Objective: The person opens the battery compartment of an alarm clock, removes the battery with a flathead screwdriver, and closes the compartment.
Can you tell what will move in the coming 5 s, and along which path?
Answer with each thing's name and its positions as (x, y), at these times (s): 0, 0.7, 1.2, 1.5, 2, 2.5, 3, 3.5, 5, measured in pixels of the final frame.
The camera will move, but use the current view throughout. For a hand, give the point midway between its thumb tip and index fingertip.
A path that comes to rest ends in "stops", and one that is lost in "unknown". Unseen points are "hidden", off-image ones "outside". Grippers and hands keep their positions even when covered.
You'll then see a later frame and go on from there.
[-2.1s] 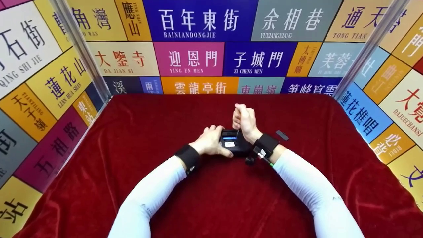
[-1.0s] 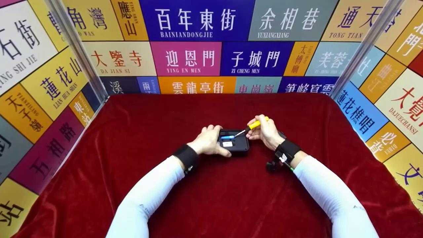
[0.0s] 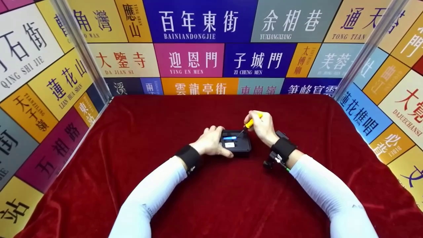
yellow-handled flathead screwdriver: (249, 124) (253, 126) (254, 128) (258, 125) (279, 117) (294, 115) (304, 117) (304, 129) hidden
right hand: (252, 114) (257, 118) (258, 121) (264, 115) (282, 100) (297, 96) (300, 102) (303, 115) (287, 119)

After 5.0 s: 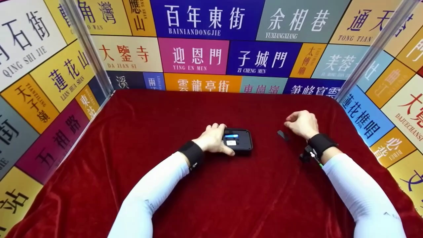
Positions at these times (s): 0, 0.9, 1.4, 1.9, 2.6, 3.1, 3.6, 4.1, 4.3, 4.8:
blue battery: (232, 136) (232, 136) (232, 136) (231, 136) (231, 134) (230, 135) (238, 128) (257, 123) (263, 123) (271, 124)
right hand: (289, 119) (252, 129) (242, 135) (241, 135) (238, 131) (238, 129) (247, 123) (265, 117) (271, 117) (279, 118)

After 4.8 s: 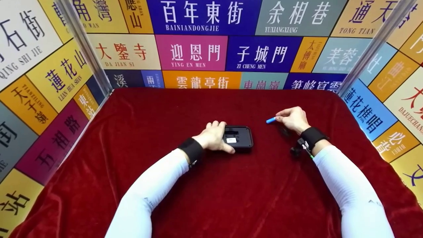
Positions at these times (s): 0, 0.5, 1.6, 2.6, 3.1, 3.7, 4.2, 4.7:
black battery cover: (284, 132) (284, 132) (284, 132) (285, 133) (281, 132) (265, 129) (252, 129) (238, 130)
right hand: (280, 114) (282, 115) (286, 125) (286, 128) (283, 125) (269, 124) (255, 123) (243, 124)

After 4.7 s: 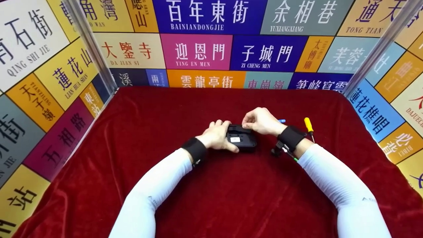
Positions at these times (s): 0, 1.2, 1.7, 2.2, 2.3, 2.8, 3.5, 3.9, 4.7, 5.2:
black battery cover: (242, 130) (237, 130) (236, 130) (236, 130) (236, 130) (235, 132) (234, 132) stops
right hand: (247, 124) (237, 124) (239, 124) (239, 125) (239, 125) (238, 125) (238, 130) (238, 131) (247, 138) (248, 138)

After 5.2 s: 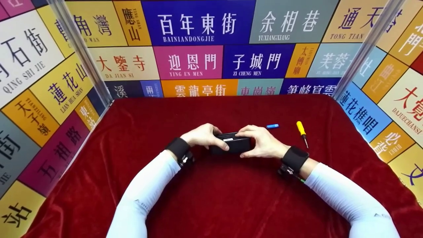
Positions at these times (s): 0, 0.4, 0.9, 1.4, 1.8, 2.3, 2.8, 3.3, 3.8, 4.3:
black square alarm clock: (230, 143) (229, 143) (229, 136) (231, 131) (232, 133) (231, 135) (230, 132) (231, 133) (231, 136) (232, 138)
left hand: (229, 141) (229, 140) (226, 125) (223, 111) (233, 129) (227, 131) (225, 128) (226, 130) (227, 134) (228, 136)
right hand: (242, 144) (242, 141) (243, 137) (244, 131) (243, 129) (241, 129) (243, 125) (243, 130) (244, 134) (245, 136)

